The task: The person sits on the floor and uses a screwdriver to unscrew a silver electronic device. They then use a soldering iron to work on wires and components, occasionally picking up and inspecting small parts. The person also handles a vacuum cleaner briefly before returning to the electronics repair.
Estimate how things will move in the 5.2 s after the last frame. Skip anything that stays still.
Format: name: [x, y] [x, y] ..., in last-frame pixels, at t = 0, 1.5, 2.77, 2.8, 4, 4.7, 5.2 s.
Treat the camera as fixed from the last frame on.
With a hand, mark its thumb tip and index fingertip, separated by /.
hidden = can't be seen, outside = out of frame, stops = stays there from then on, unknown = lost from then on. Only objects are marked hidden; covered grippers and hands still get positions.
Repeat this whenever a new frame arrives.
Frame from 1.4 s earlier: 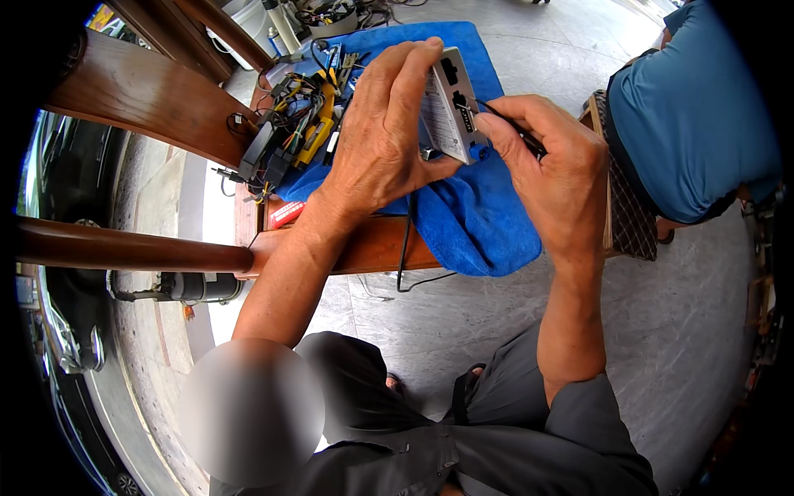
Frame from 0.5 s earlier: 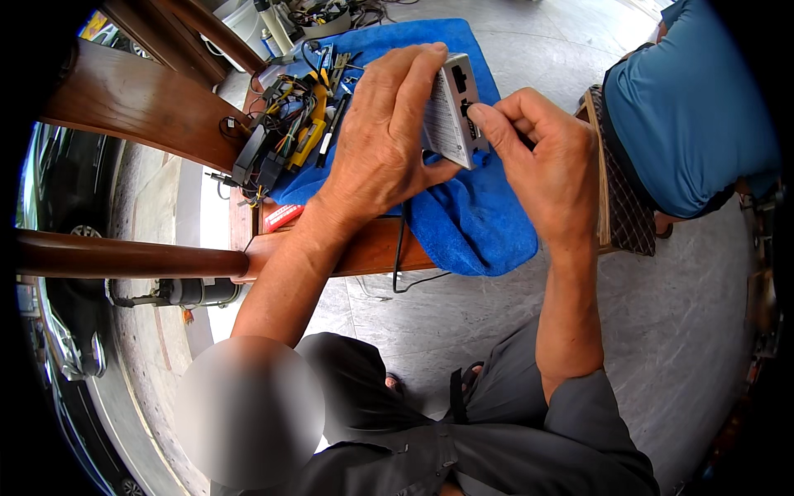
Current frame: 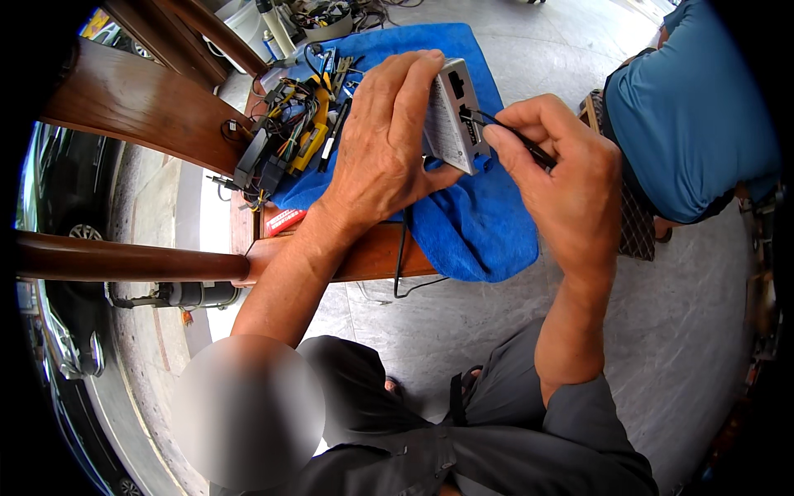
silver finned electronic device: [450, 117] [439, 116] [373, 81] [371, 81] [380, 86] [375, 81] [356, 72]
black tweezers: [519, 138] [498, 117] [458, 133] [458, 131] [469, 126] [468, 134] [469, 118]
left hand: [443, 160]/[439, 53] [449, 155]/[435, 68] [344, 60]/[365, 60] [345, 60]/[362, 58] [350, 58]/[397, 70] [357, 60]/[379, 64] [353, 62]/[311, 46]
right hand: [493, 130]/[512, 126] [454, 121]/[473, 95] [420, 129]/[430, 87] [423, 125]/[431, 86] [437, 138]/[435, 96] [442, 133]/[447, 97] [449, 116]/[448, 87]

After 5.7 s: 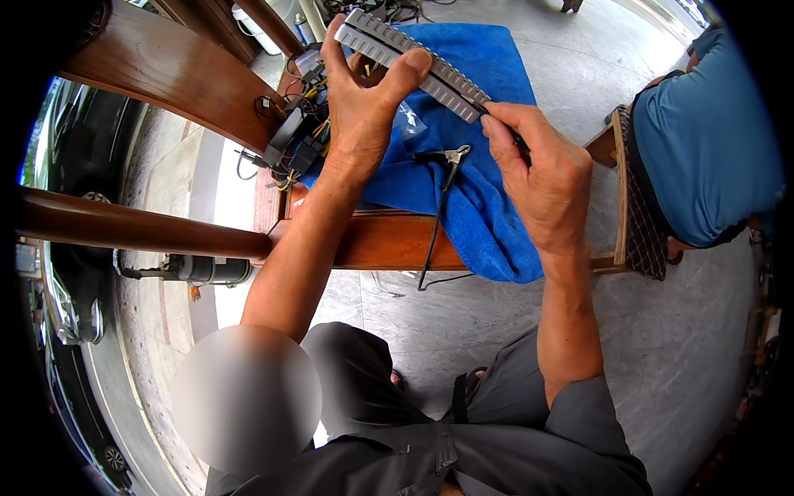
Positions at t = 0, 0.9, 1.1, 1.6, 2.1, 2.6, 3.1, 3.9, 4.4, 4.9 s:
silver finned electronic device: [414, 67] [422, 70] [422, 72] [399, 63] [408, 57] [417, 60] [419, 60] [418, 58] [439, 63] [448, 69]
left hand: [421, 59]/[348, 26] [445, 75]/[344, 24] [445, 77]/[346, 23] [450, 85]/[325, 18] [463, 105]/[338, 7] [462, 112]/[354, 6] [458, 109]/[359, 2] [453, 104]/outside [448, 110]/outside [447, 114]/[387, 4]
right hand: [486, 125]/[495, 111] [487, 123]/[497, 124] [489, 128]/[496, 124] [490, 128]/[497, 118] [496, 124]/[506, 105] [485, 125]/[495, 104] [487, 124]/[491, 109] [507, 126]/[509, 111] stops

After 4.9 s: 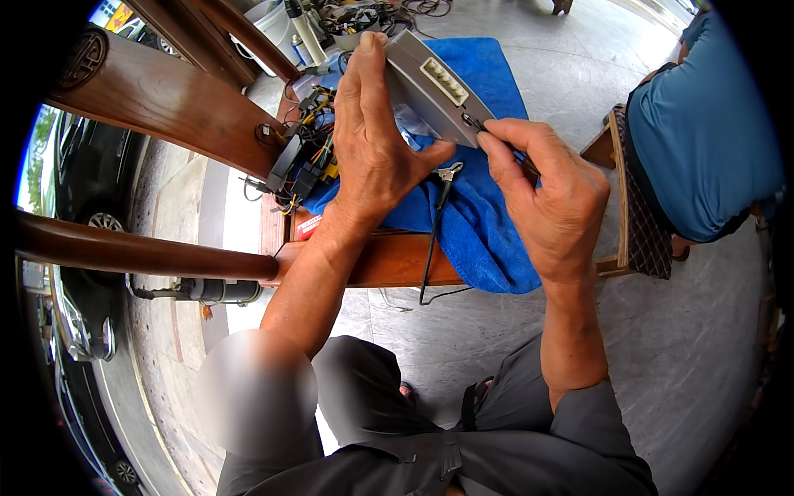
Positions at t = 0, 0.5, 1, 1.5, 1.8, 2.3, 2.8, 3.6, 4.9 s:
silver finned electronic device: [433, 91] [438, 96] [428, 87] [438, 94] [438, 93] [444, 95] [449, 100] [446, 100] [436, 94]
left hand: [438, 133]/[367, 35] [445, 143]/[379, 37] [437, 133]/[368, 34] [445, 140]/[388, 36] [446, 140]/[391, 36] [440, 136]/[395, 41] [441, 141]/[404, 44] [445, 145]/[405, 43] [442, 140]/[374, 40]
right hand: [486, 143]/[498, 129] [492, 145]/[498, 138] [500, 146]/[515, 134] [497, 141]/[505, 129] [495, 140]/[503, 128] [492, 139]/[506, 135] [494, 138]/[504, 136] [493, 140]/[505, 135] [502, 141]/[514, 135]

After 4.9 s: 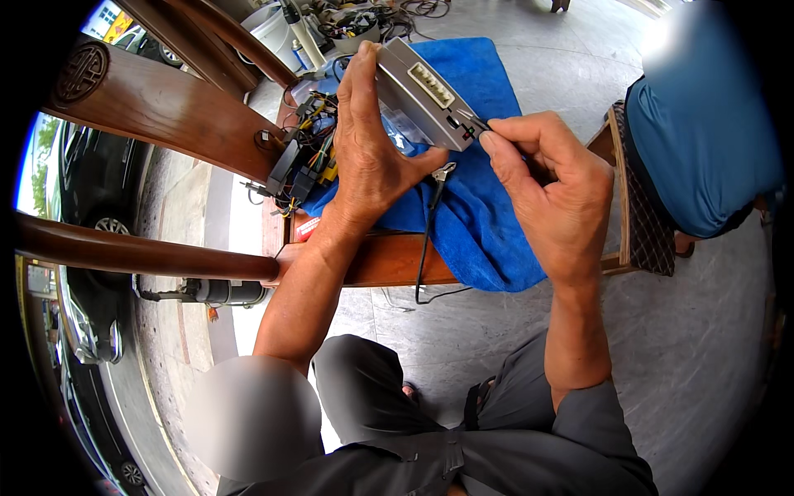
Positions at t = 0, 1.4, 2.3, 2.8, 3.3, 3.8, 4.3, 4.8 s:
silver finned electronic device: [426, 95] [432, 97] [443, 106] [450, 111] [450, 110] [452, 110] [449, 107] [445, 105]
black tweezers: [509, 145] [504, 147] [491, 138] [495, 140] [512, 151] [523, 153] stops
left hand: [436, 141]/[361, 46] [438, 143]/[385, 44] [439, 153]/[408, 46] [439, 157]/[423, 52] [437, 154]/[424, 53] [438, 152]/[423, 54] [435, 151]/[415, 51] [434, 148]/[408, 50]
right hand: [489, 139]/[500, 133] [494, 145]/[494, 125] [510, 150]/[503, 127] [505, 149]/[507, 132] [498, 145]/[505, 140] [499, 140]/[506, 137] stops

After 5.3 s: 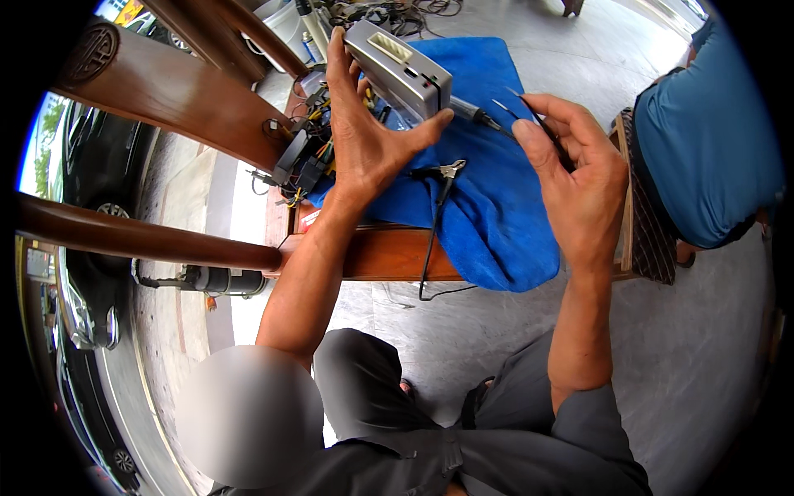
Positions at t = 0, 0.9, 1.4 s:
silver finned electronic device: [398, 71] [403, 86] [414, 95]
black tweezers: [541, 128] [491, 133] [491, 152]
left hand: [445, 118]/[337, 32] [393, 73]/[388, 61] [395, 74]/[407, 68]
right hand: [521, 125]/[533, 106] [445, 148]/[470, 102] [450, 154]/[463, 111]

